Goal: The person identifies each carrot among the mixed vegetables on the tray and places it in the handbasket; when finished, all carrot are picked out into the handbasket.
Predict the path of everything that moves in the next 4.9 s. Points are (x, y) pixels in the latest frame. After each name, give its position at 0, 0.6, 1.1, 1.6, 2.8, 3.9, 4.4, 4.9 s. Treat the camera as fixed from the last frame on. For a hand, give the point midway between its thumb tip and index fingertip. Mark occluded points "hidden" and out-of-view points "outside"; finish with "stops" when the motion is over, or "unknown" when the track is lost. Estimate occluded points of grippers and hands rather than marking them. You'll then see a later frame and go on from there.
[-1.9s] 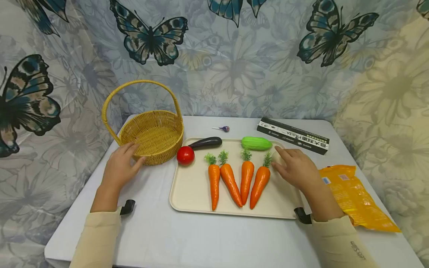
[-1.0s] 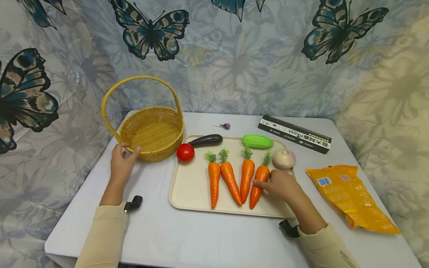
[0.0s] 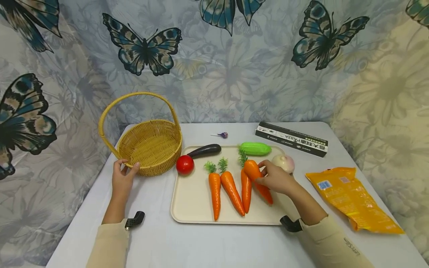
orange carrot with green top: (257, 179) (227, 163) (202, 153) (182, 141) (163, 139) (165, 144) stops
right hand: (263, 174) (233, 162) (207, 154) (186, 140) (167, 140) (180, 131) (208, 143) (240, 166)

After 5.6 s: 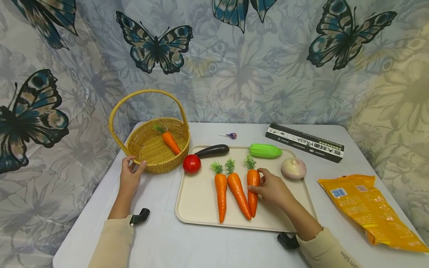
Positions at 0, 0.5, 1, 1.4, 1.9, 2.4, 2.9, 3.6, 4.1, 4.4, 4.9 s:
orange carrot with green top: (253, 191) (253, 185) (234, 171) (220, 162) (199, 149) (174, 136) (163, 136) (160, 139) (162, 147) stops
right hand: (259, 179) (259, 175) (238, 162) (224, 154) (202, 141) (178, 129) (166, 129) (164, 132) (165, 130) (165, 127) (185, 134)

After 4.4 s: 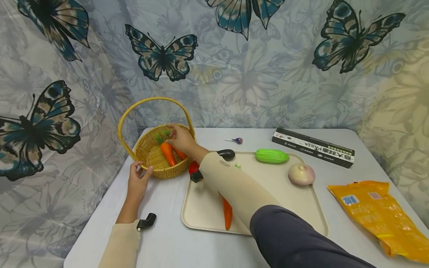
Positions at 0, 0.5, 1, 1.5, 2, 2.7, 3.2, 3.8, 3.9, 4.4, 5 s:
orange carrot with green top: (244, 208) (244, 208) (244, 208) (244, 208) (244, 208) (243, 200) (230, 183) (206, 165) (202, 163) (182, 153) (169, 140)
right hand: (171, 133) (190, 140) (220, 157) (240, 175) (250, 188) (251, 193) (237, 178) (213, 161) (208, 159) (189, 149) (174, 136)

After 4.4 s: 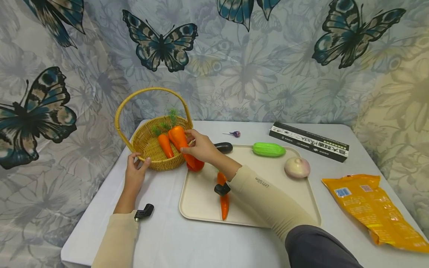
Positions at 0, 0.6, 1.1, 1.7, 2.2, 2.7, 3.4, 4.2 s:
orange carrot with green top: (182, 144) (167, 131) (158, 136) (157, 138) (155, 147) stops
right hand: (187, 141) (172, 128) (162, 131) (163, 135) (164, 134) (165, 134) (197, 142) (223, 164)

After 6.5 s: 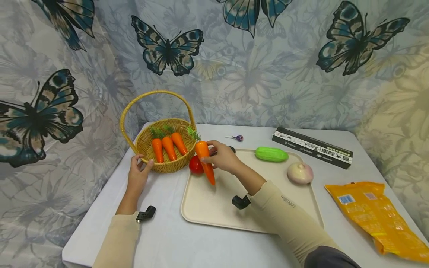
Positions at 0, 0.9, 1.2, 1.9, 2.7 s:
orange carrot with green top: (205, 160) (180, 123) (177, 126) (179, 127) (184, 132)
right hand: (209, 152) (183, 116) (181, 120) (183, 125) (185, 126)

